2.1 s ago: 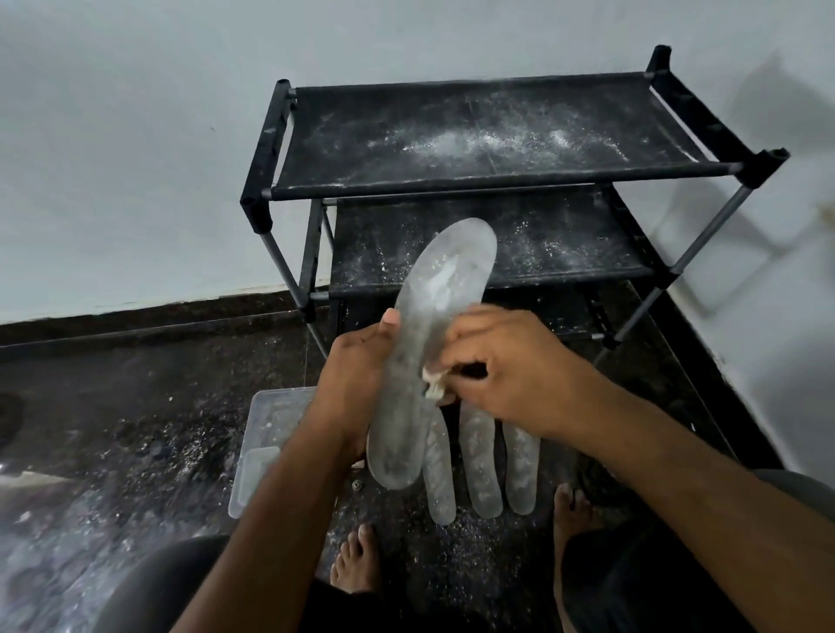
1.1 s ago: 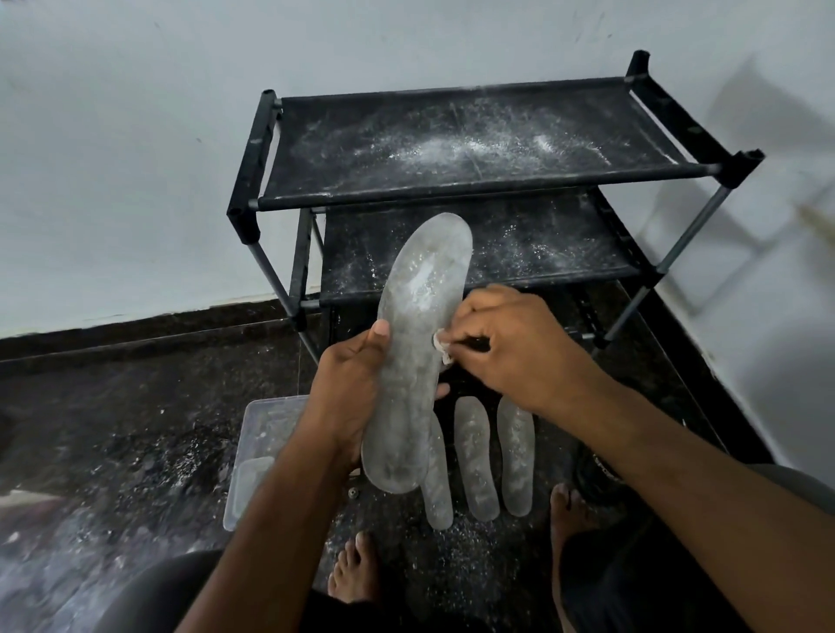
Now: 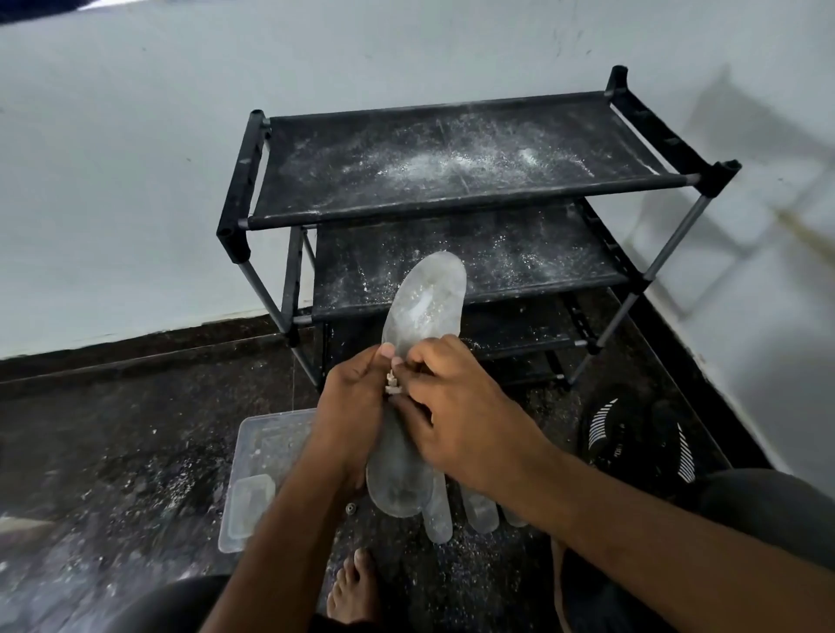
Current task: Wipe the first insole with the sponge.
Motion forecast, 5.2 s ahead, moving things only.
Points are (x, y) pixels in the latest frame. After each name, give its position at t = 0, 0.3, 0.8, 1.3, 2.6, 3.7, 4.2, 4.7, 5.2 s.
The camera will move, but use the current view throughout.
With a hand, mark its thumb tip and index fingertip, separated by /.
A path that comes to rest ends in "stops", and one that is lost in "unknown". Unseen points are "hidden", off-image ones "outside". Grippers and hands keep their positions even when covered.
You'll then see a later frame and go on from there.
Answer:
gray shoe insole: (410, 385) (419, 384) (432, 400) (426, 398) (429, 410) (423, 410) stops
small white sponge: (393, 381) (410, 362) (445, 315) (420, 345) (438, 325) (455, 324) (434, 341) (438, 334) (427, 342)
left hand: (389, 344)/(420, 366) (403, 350)/(430, 356) (421, 370)/(446, 348) (417, 373)/(440, 353) (420, 380)/(444, 359) (408, 372)/(434, 339) (419, 377)/(435, 339) (410, 376)/(433, 341) (409, 377)/(434, 339)
right hand: (393, 393)/(394, 376) (413, 368)/(417, 368) (446, 319)/(448, 309) (422, 347)/(426, 341) (444, 325)/(444, 319) (456, 323)/(451, 315) (439, 336)/(434, 335) (442, 333)/(439, 333) (431, 353)/(427, 345)

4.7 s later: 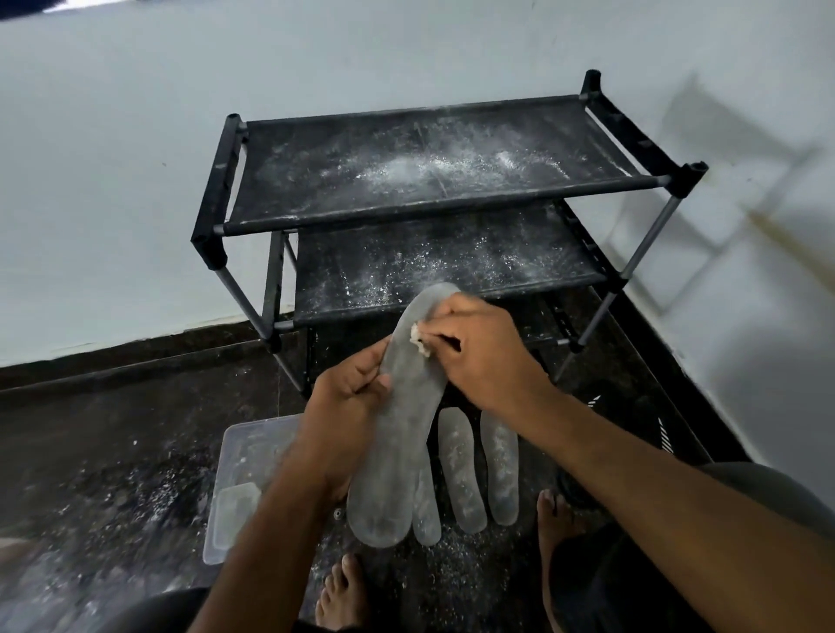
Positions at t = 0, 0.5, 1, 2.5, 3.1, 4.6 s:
gray shoe insole: (403, 415) (398, 414) (409, 430) (407, 438) (394, 421) (391, 411)
small white sponge: (417, 337) (407, 345) (441, 313) (442, 312) (429, 328) (391, 408)
left hand: (391, 379)/(412, 343) (390, 380)/(414, 342) (405, 388)/(427, 345) (406, 397)/(422, 344) (386, 381)/(397, 332) (378, 372)/(396, 353)
right hand: (422, 335)/(419, 335) (411, 355)/(407, 348) (445, 313)/(442, 311) (448, 310)/(444, 307) (430, 328)/(429, 320) (391, 408)/(401, 402)

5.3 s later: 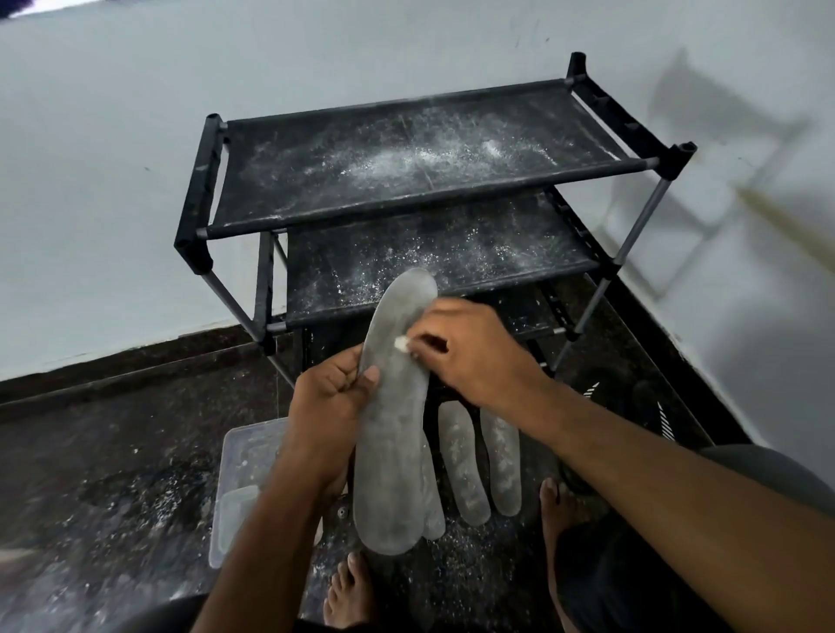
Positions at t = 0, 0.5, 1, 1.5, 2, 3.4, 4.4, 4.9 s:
gray shoe insole: (391, 410) (392, 416) (399, 435) (399, 436) (400, 437) (403, 438) (392, 422) (380, 407)
small white sponge: (403, 343) (434, 305) (421, 312) (413, 318) (419, 313) (388, 350) (424, 319) (382, 390)
left hand: (376, 372)/(394, 354) (382, 377)/(395, 337) (394, 390)/(405, 329) (395, 393)/(403, 331) (394, 396)/(403, 335) (398, 393)/(417, 354) (384, 383)/(390, 329) (363, 371)/(377, 345)
right hand: (404, 344)/(407, 341) (440, 305)/(437, 298) (430, 310)/(426, 305) (424, 318)/(420, 313) (426, 310)/(423, 309) (390, 356)/(396, 364) (424, 327)/(427, 325) (384, 391)/(392, 389)

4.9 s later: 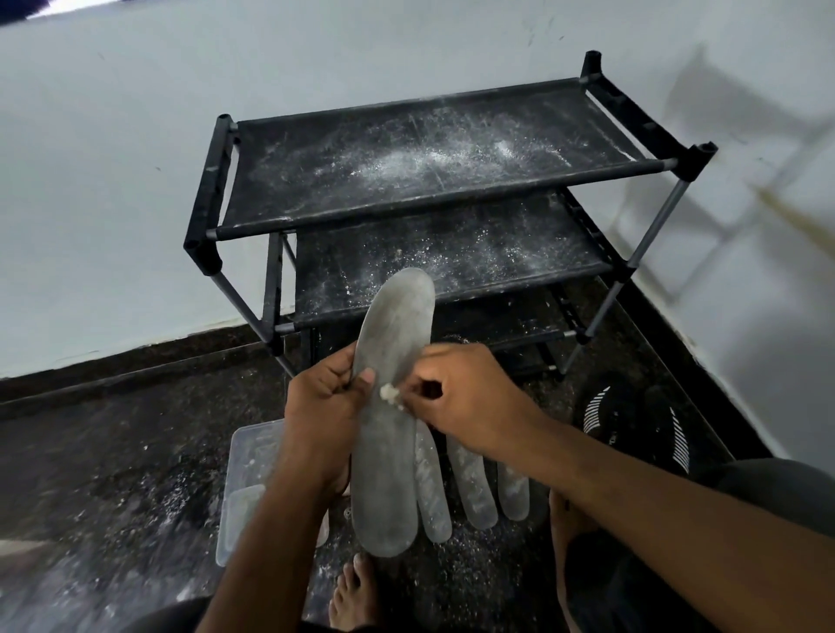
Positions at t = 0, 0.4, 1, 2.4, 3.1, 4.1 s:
gray shoe insole: (388, 411) (388, 402) (379, 391) (396, 361) (380, 350) (395, 342)
small white sponge: (390, 394) (402, 376) (392, 389) (390, 363) (370, 376) (380, 362)
left hand: (371, 374)/(386, 348) (370, 370)/(384, 353) (357, 355)/(368, 351) (367, 349)/(418, 344) (344, 341)/(401, 338) (362, 343)/(417, 341)
right hand: (392, 395)/(401, 394) (400, 376)/(411, 378) (399, 382)/(408, 384) (399, 364)/(388, 361) (385, 397)/(366, 376) (388, 364)/(391, 355)

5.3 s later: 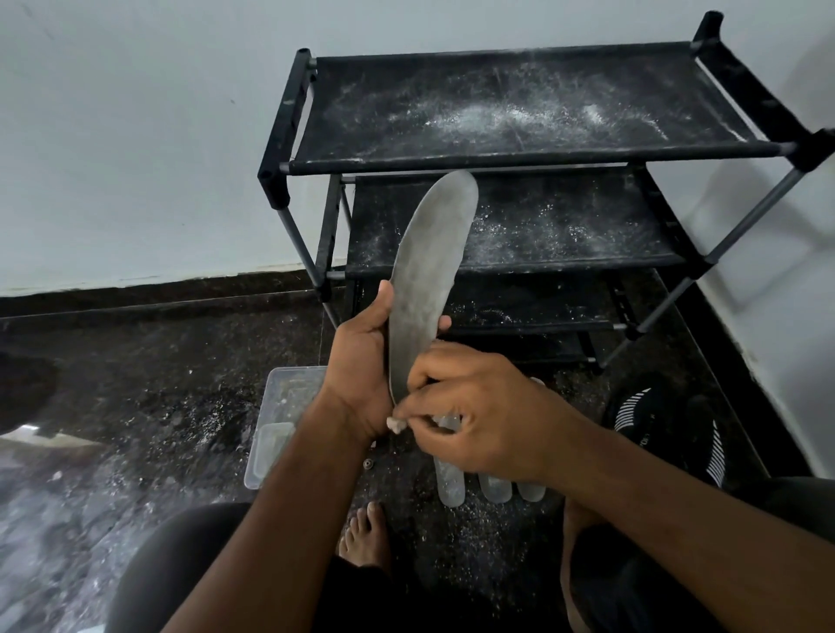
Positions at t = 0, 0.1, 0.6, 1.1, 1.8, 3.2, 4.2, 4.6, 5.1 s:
gray shoe insole: (420, 300) (420, 298) (412, 292) (433, 302) (450, 309) (460, 333) (466, 348) (465, 345) (460, 336)
small white sponge: (395, 423) (390, 405) (430, 413) (438, 350) (459, 316) (461, 308) (460, 304) (472, 294) (436, 347)
left hand: (394, 282)/(450, 313) (393, 281)/(453, 308) (381, 285)/(448, 292) (397, 297)/(462, 307) (426, 303)/(465, 310) (442, 305)/(483, 315) (450, 327)/(496, 342) (449, 323)/(495, 331) (437, 319)/(475, 334)
right hand: (407, 408)/(395, 413) (404, 395)/(395, 395) (432, 406)/(423, 408) (440, 359)/(439, 352) (466, 326)/(462, 312) (463, 311)/(466, 309) (466, 307)/(467, 308) (476, 294)/(477, 301) (440, 350)/(453, 358)

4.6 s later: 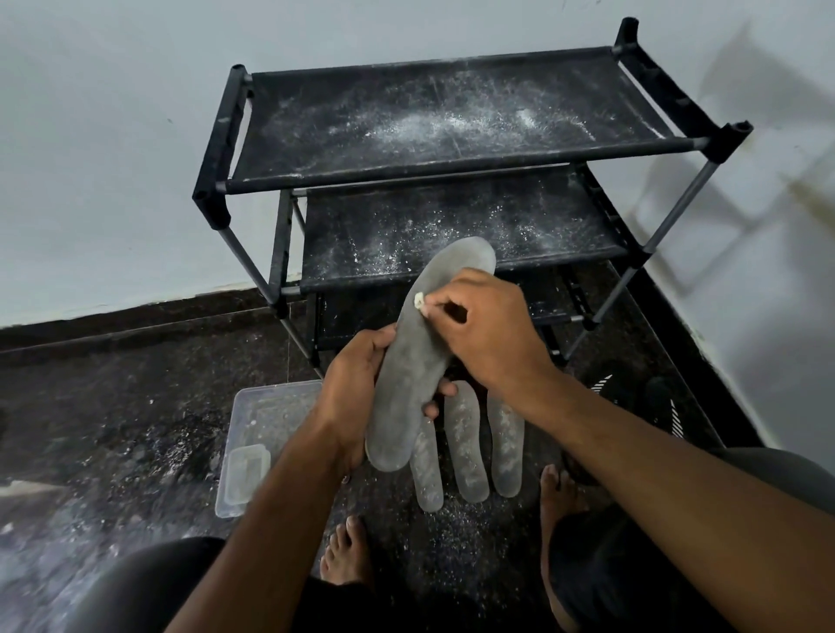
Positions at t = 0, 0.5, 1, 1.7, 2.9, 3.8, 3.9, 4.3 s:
gray shoe insole: (417, 352) (411, 344) (413, 352) (414, 351) (414, 347) (376, 439) (378, 457) (369, 470)
small white sponge: (420, 301) (388, 357) (425, 315) (436, 318) (463, 278) (398, 422) (399, 441) (387, 461)
left hand: (400, 332)/(446, 336) (388, 329)/(427, 341) (404, 332)/(439, 328) (400, 334)/(444, 322) (390, 334)/(426, 337) (349, 448)/(364, 453) (353, 460)/(364, 465) (351, 472)/(358, 472)
right hand: (423, 301)/(426, 308) (391, 359)/(406, 366) (430, 321)/(429, 317) (437, 320)/(441, 323) (464, 272)/(467, 273) (394, 424)/(404, 426) (392, 444)/(402, 444) (386, 464)/(389, 464)

